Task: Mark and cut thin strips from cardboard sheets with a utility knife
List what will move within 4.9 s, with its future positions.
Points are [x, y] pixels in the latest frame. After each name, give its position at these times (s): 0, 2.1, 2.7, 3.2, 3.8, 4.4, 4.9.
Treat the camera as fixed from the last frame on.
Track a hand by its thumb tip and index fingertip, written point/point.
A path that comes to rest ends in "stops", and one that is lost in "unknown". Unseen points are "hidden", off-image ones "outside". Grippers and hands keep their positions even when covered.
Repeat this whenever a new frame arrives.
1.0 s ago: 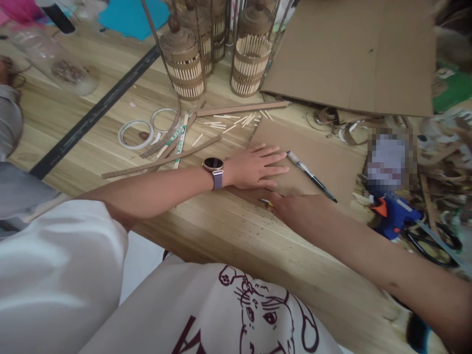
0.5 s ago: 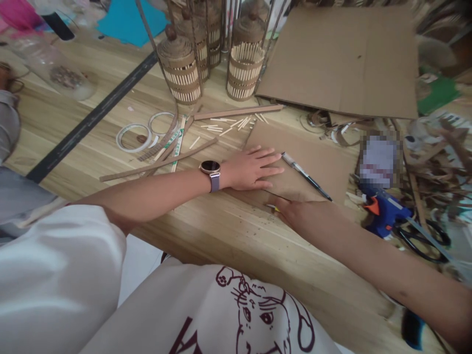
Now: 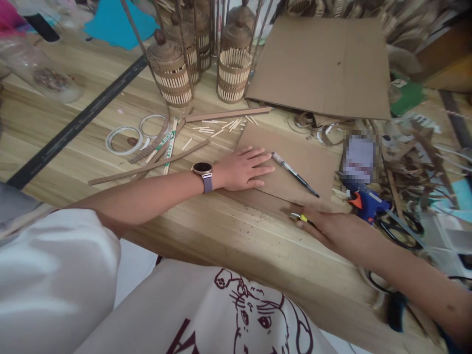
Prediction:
yellow and black utility knife: [303, 219] [282, 218] [232, 200] [229, 201] [235, 203] [250, 209] [249, 205]
smaller cardboard sheet: [295, 169] [282, 178] stops
wide cardboard strip: [273, 198] [268, 193] [262, 185] [260, 185] [262, 186] [266, 189] [267, 189]
left hand: [262, 184]/[272, 168] [273, 169]/[268, 168] [261, 189]/[272, 171] [260, 190]/[275, 172] [260, 192]/[274, 172] [261, 193]/[274, 172] [262, 183]/[274, 172]
right hand: [295, 219]/[288, 213] [273, 219]/[274, 215] [235, 202]/[245, 205] [246, 202]/[244, 207] [258, 203]/[249, 208] [274, 210]/[263, 211] [251, 206]/[258, 208]

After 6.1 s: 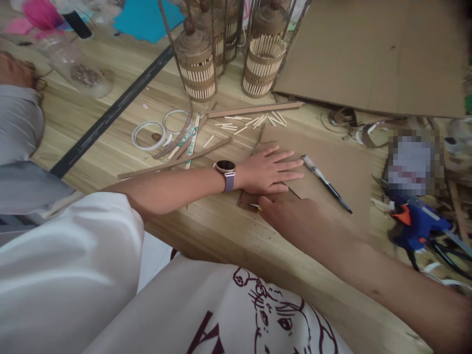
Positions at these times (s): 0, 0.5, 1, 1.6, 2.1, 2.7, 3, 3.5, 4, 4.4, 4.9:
yellow and black utility knife: [260, 207] [297, 224] [336, 184] [348, 192] [377, 153] stops
smaller cardboard sheet: [313, 183] [313, 183] [313, 183] [313, 183] [313, 183] [309, 191] [311, 192] [328, 195] [338, 190] [342, 184] [352, 181]
wide cardboard strip: [294, 193] [295, 194] [300, 194] [310, 131] stops
left hand: [287, 188]/[302, 175] [287, 188]/[301, 173] [290, 181]/[297, 168] [278, 172]/[279, 162] [262, 187]/[264, 177] [252, 203]/[266, 188] [268, 196]/[287, 190] [285, 193]/[300, 191] [295, 191]/[306, 191] [299, 187]/[306, 186] [312, 182]/[313, 181]
right hand: [284, 210]/[274, 214] [308, 223]/[303, 218] [324, 188]/[327, 177] [329, 198]/[333, 183] [360, 246]/[355, 235] [353, 252]/[350, 239] [364, 256]/[355, 239] [373, 238]/[352, 212] [384, 232]/[355, 210] [391, 231]/[366, 211] [377, 227]/[392, 209]

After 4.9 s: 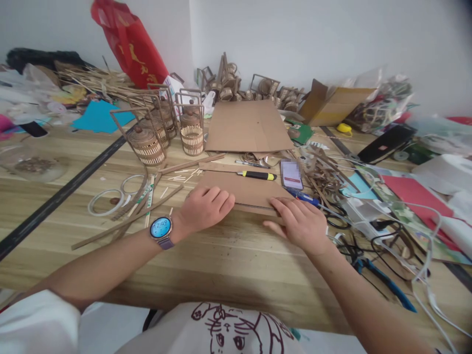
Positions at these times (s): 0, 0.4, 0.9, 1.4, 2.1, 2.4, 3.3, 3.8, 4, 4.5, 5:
yellow and black utility knife: [257, 175] [257, 175] [257, 175] [257, 175] [254, 171] [287, 199] [344, 281] [326, 266] [323, 264] [324, 275] [324, 280]
smaller cardboard sheet: [246, 192] [246, 193] [246, 197] [238, 211] [238, 218] [235, 217] [242, 217] stops
left hand: [227, 199]/[229, 198] [226, 202]/[230, 200] [222, 214]/[224, 201] [202, 238]/[220, 233] [199, 255]/[219, 246] [199, 253]/[218, 245] [230, 232]/[236, 222] [238, 252]/[254, 226] [237, 256]/[254, 228] [236, 263]/[252, 238] [232, 263]/[249, 237]
right hand: [269, 213]/[270, 201] [269, 216]/[271, 204] [276, 215]/[272, 212] [259, 249]/[258, 241] [259, 174]/[258, 173] [285, 207]/[279, 209] [336, 297]/[332, 281] [327, 280]/[320, 261] [328, 279]/[318, 259] [332, 289]/[318, 269] [333, 294]/[317, 273]

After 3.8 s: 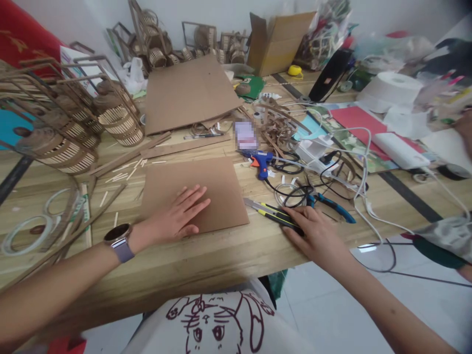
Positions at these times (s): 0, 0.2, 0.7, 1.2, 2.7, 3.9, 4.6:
yellow and black utility knife: [274, 215] [273, 215] [274, 224] [274, 229] [277, 240] [268, 229] [267, 234]
left hand: [198, 232]/[210, 201] [199, 236]/[211, 203] [201, 242]/[214, 212] [199, 243]/[212, 212] [199, 227]/[205, 201] [190, 240]/[206, 222] [193, 238]/[207, 221]
right hand: [285, 225]/[280, 210] [286, 223]/[279, 209] [290, 231]/[279, 217] [291, 235]/[279, 221] [291, 248]/[280, 232] [275, 240]/[271, 220] [275, 244]/[270, 224]

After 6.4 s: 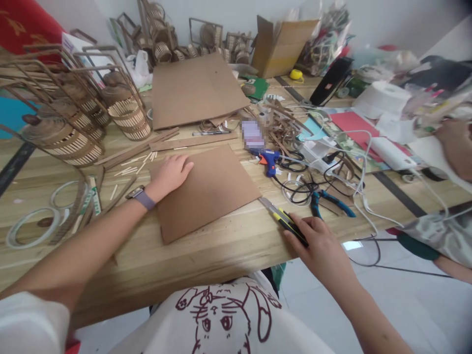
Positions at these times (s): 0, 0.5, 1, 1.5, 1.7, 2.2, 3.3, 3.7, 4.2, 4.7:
yellow and black utility knife: [284, 220] [283, 218] [287, 216] [289, 214] [280, 217] [237, 231] [235, 236] [226, 239] [218, 249] [210, 247]
left hand: [190, 164]/[189, 158] [191, 156]/[187, 157] [185, 151]/[185, 160] [185, 152]/[185, 160] [186, 152]/[185, 160] [187, 152]/[187, 159] [200, 202]/[210, 188] [200, 200]/[210, 187] stops
right hand: [288, 229]/[286, 215] [286, 227]/[285, 213] [288, 223]/[286, 210] [291, 221]/[290, 207] [281, 224]/[280, 208] [241, 241]/[238, 221] [238, 245]/[233, 226] [232, 249]/[228, 230] [225, 256]/[220, 236] [217, 256]/[211, 237]

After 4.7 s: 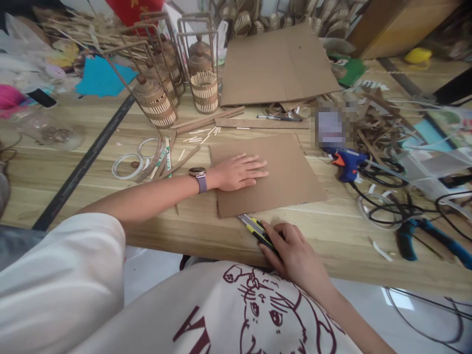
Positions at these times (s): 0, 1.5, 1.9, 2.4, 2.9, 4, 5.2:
yellow and black utility knife: [257, 231] [248, 235] [245, 226] [245, 232] [252, 235] [264, 239] [260, 235]
smaller cardboard sheet: [264, 174] hidden hidden [266, 176] [268, 171] [272, 161] [271, 161]
right hand: [264, 242]/[258, 223] [253, 244]/[249, 226] [256, 238]/[247, 224] [256, 240]/[249, 225] [260, 247]/[256, 228] [271, 252]/[263, 230] [264, 245]/[259, 225]

